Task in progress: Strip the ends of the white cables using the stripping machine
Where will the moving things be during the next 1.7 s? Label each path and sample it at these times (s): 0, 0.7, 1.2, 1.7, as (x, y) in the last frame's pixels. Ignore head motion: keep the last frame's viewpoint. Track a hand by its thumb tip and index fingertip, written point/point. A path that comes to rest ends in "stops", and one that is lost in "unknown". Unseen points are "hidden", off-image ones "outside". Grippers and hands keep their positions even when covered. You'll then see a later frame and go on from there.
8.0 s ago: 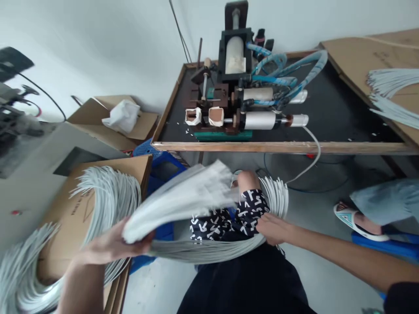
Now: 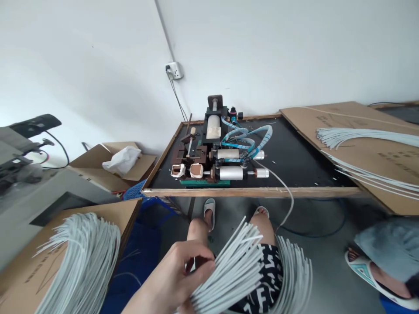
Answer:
bundle of white cables: (228, 274) (252, 244) hidden hidden
single white cable: hidden (177, 200) (182, 186) (182, 185)
left hand: (213, 261)/(213, 272) (177, 213)/(177, 220) (181, 198)/(184, 203) (181, 196)/(185, 202)

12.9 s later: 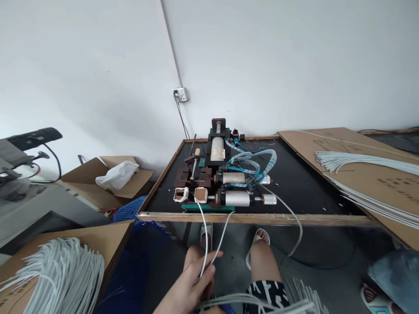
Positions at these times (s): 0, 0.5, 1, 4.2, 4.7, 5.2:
bundle of white cables: hidden hidden (243, 290) hidden outside (187, 287)
single white cable: (206, 235) (227, 280) hidden hidden hidden hidden
left hand: (214, 266)/(221, 254) (222, 288)/(219, 308) (210, 262)/(216, 258) (220, 291)/(232, 281) outside outside/(175, 303)

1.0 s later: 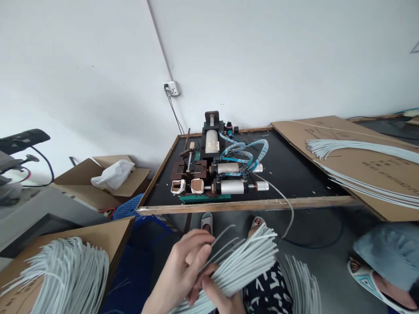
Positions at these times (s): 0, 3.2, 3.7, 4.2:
bundle of white cables: (239, 267) hidden (245, 300) (188, 267)
left hand: (208, 246)/(214, 242) (219, 269)/(229, 261) outside/(238, 292) (174, 303)/(177, 282)

